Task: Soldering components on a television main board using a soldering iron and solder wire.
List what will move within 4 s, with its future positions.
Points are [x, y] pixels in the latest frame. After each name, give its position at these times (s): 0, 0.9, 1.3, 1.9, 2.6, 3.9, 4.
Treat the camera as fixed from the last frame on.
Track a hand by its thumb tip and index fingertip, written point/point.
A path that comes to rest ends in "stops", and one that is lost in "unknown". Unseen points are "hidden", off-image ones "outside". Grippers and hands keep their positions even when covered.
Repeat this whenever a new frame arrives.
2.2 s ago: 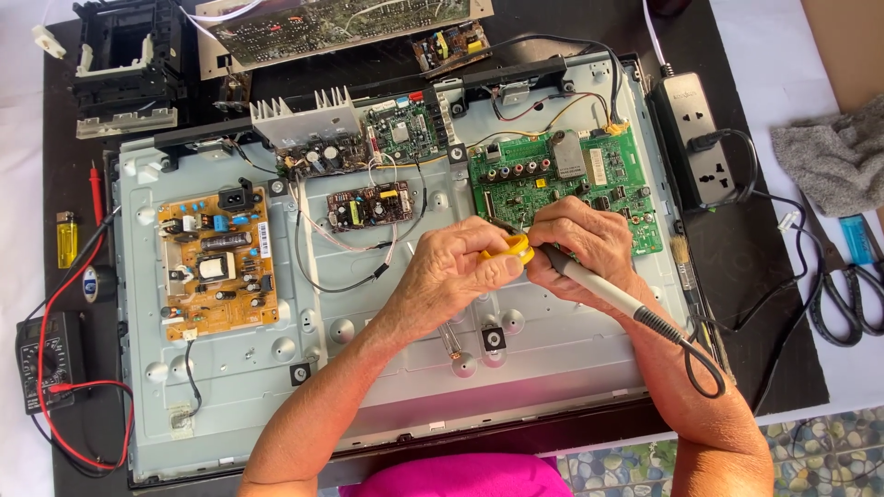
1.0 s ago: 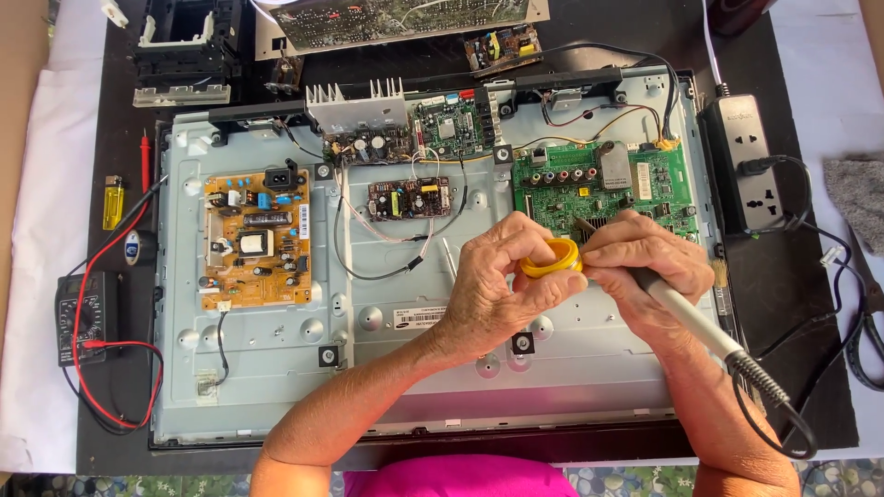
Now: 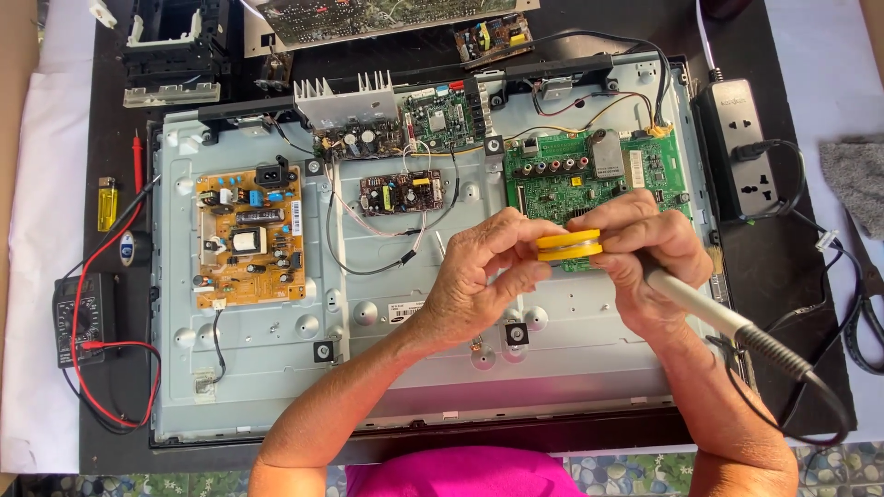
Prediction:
yellow solder wire spool: [569, 246] [567, 279] [565, 276] [545, 263] [521, 224] stops
white-handled corded soldering iron: [685, 295] [687, 262] [685, 259] [705, 236] [746, 246] [643, 220] [643, 220]
left hand: [555, 271]/[559, 227] [542, 292]/[566, 282] [547, 294]/[570, 284] [539, 284]/[543, 281] [516, 238]/[521, 237] [519, 228]/[512, 235] [519, 228]/[512, 235]
right hand: [594, 252]/[607, 250] [601, 276]/[601, 272] [606, 267]/[591, 275] [630, 224]/[613, 246] [723, 226]/[638, 215] [562, 229]/[579, 208] [561, 231]/[578, 208]

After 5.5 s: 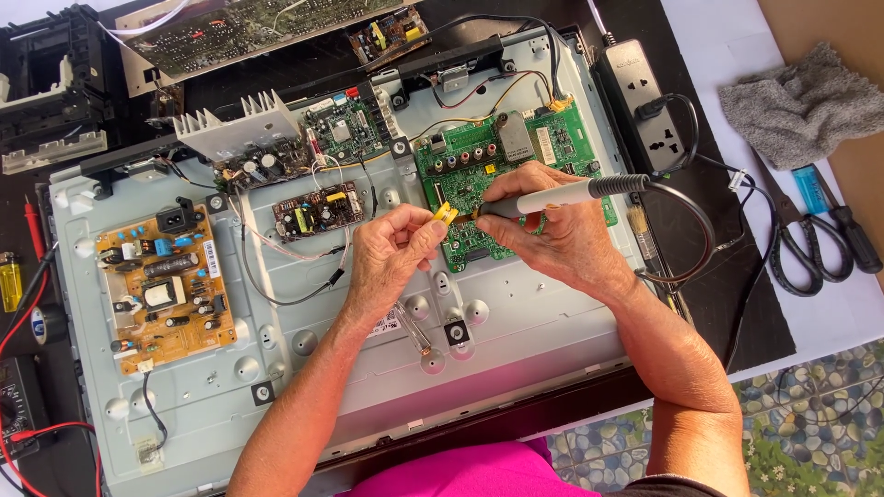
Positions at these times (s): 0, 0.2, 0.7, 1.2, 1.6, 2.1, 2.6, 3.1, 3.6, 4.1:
yellow solder wire spool: [443, 215] [443, 213] [445, 213] [440, 210] [431, 202] [418, 195] [427, 208] [439, 232] stops
white-handled corded soldering iron: [547, 199] [546, 199] [548, 199] [547, 202] [547, 209] [548, 212] [627, 248] [550, 293] [555, 284] [554, 274]
left hand: [443, 224]/[440, 229] [443, 223]/[440, 227] [443, 223]/[441, 224] [442, 222]/[440, 222] [433, 216]/[431, 214] [422, 210]/[420, 203] [425, 227]/[432, 212] [426, 249]/[443, 228] [422, 255]/[444, 242] [426, 253]/[441, 237]
right hand: [477, 218]/[486, 199] [477, 218]/[487, 200] [477, 216]/[486, 200] [475, 217]/[485, 201] [477, 220]/[484, 206] [477, 224]/[484, 210] [533, 214]/[534, 230] [467, 256]/[468, 258] [477, 244]/[484, 249] [478, 228]/[480, 237]

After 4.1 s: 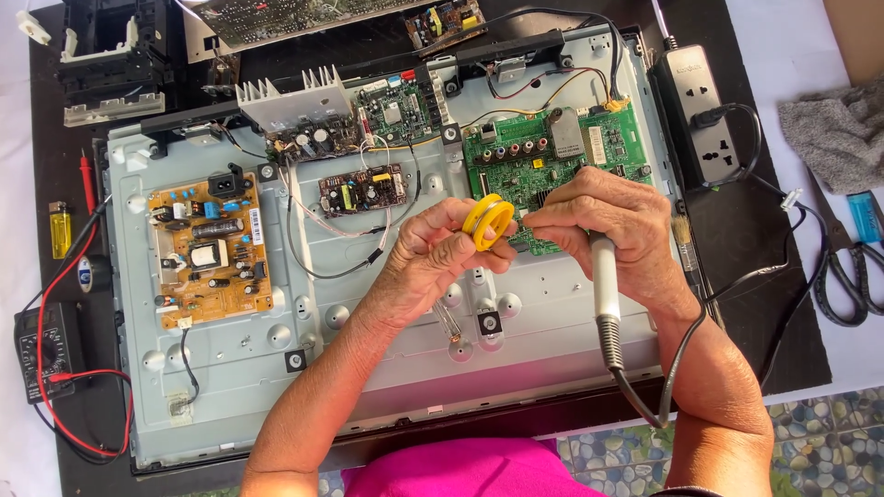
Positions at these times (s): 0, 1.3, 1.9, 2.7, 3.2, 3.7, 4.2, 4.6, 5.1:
yellow solder wire spool: [488, 221] [497, 237] [472, 209] [457, 208] [457, 206] [457, 205] [457, 206] [464, 212] [470, 214]
white-handled corded soldering iron: [605, 273] [610, 259] [707, 256] [619, 221] [594, 208] [589, 212] [590, 214] [613, 206] [606, 203]
left hand: [473, 241]/[489, 226] [471, 246]/[498, 240] [453, 215]/[471, 213] [450, 207]/[455, 211] [452, 205]/[456, 210] [452, 206]/[455, 210] [454, 207]/[456, 212] [457, 210]/[462, 215] [466, 216]/[469, 222]
right hand: [530, 220]/[531, 230] [541, 209]/[547, 225] [612, 199]/[599, 188] [535, 217]/[533, 196] [517, 210]/[521, 191] [517, 213]/[518, 195] [516, 212]/[519, 196] [526, 203]/[533, 193] [527, 199]/[534, 198]

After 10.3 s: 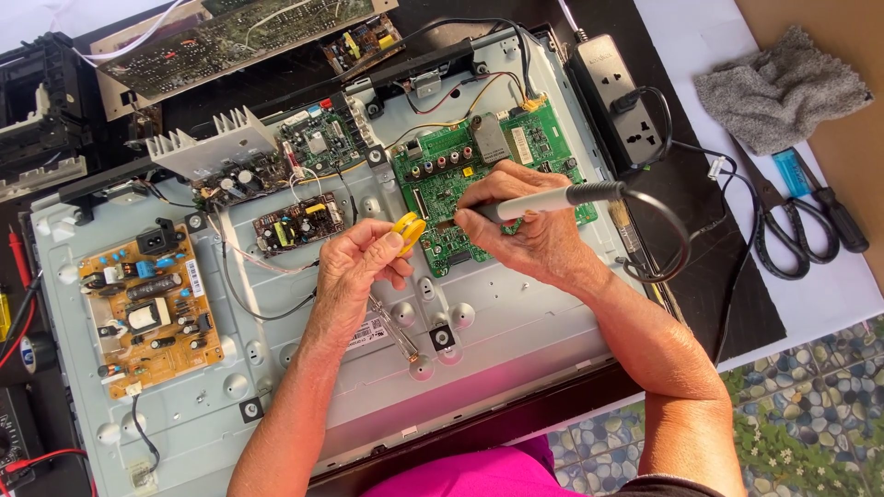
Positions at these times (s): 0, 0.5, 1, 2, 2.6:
yellow solder wire spool: [406, 232] [415, 235] [425, 235] [485, 172] [490, 172]
white-handled corded soldering iron: [526, 203] [634, 197] [719, 179] [628, 227] [623, 220]
left hand: [399, 234]/[408, 236] [404, 239]/[416, 237] [414, 238]/[429, 237] [483, 177]/[482, 183] [485, 175]/[486, 185]
right hand: [453, 209]/[457, 209] [538, 187]/[543, 198] [645, 158]/[623, 165] [545, 215]/[564, 191] [553, 220]/[562, 189]

